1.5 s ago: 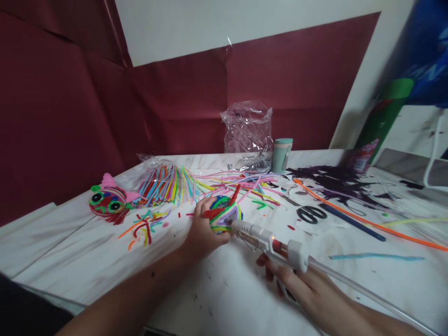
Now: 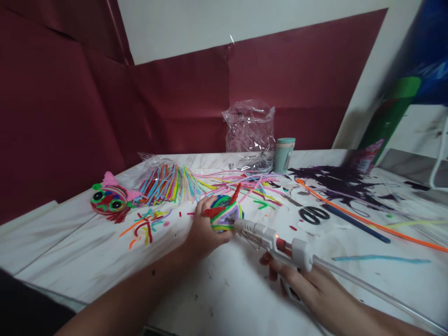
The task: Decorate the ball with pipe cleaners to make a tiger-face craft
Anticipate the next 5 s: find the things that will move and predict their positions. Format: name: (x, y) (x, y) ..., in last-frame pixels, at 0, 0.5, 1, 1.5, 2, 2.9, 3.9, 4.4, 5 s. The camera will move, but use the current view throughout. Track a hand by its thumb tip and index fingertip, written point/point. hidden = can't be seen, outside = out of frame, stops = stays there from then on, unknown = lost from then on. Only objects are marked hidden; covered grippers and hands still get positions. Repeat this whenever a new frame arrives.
multicolored pipe-cleaner ball with red ears: (227, 214) (224, 214) (224, 214) (225, 214) (225, 214) (227, 215) (227, 215) (218, 210) (221, 218)
white hot glue gun: (280, 245) (288, 236) (291, 236) (282, 245) (286, 239) (287, 242) (284, 244) (316, 203) (301, 202)
left hand: (230, 229)/(218, 198) (234, 231)/(218, 197) (236, 233)/(220, 195) (234, 236)/(221, 196) (235, 235)/(223, 197) (235, 237)/(223, 198) (234, 236)/(223, 198) (231, 222)/(219, 195) (231, 236)/(216, 199)
right hand: (275, 258)/(267, 269) (280, 248)/(272, 266) (284, 248)/(272, 261) (278, 256)/(268, 266) (281, 254)/(271, 266) (282, 255)/(273, 268) (282, 256)/(272, 266) (305, 216)/(290, 223) unknown

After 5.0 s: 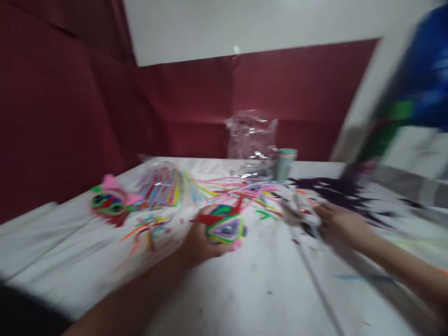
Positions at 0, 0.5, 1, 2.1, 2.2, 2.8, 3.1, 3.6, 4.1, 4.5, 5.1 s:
multicolored pipe-cleaner ball with red ears: (225, 227) (216, 221) (219, 220) (223, 221) (224, 222) (226, 223) (224, 224) (229, 224) stops
left hand: (236, 247)/(221, 208) (226, 240)/(213, 204) (229, 240)/(218, 210) (232, 239)/(219, 207) (233, 239)/(219, 207) (233, 249)/(218, 208) (228, 248)/(213, 204) (163, 197)/(163, 201) (135, 244)/(140, 245) (129, 221)/(124, 228) (174, 226)/(168, 227)

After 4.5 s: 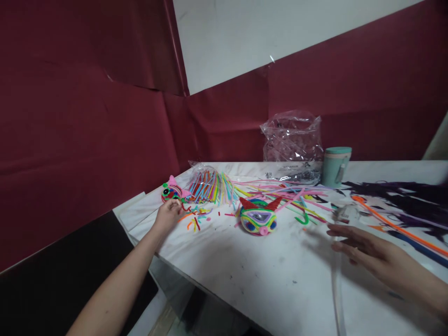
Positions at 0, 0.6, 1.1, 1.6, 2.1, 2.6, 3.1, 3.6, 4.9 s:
short cream pipe cleaner piece: hidden (207, 206) (278, 253) (268, 268) (258, 232) (262, 221) (260, 212) stops
left hand: (185, 205)/(182, 209) (213, 208)/(210, 209) (276, 256)/(273, 260) (271, 258)/(264, 269) (254, 223)/(250, 232) (263, 222)/(264, 233) (249, 213)/(244, 198) (257, 219)/(249, 205) (262, 222)/(251, 202)
right hand: (336, 246)/(329, 232) (332, 231)/(329, 235) (280, 252)/(282, 258) (272, 268)/(279, 279) (262, 234)/(267, 242) (263, 218)/(264, 230) (265, 207)/(274, 221) (266, 204)/(272, 216) (270, 213)/(276, 225)

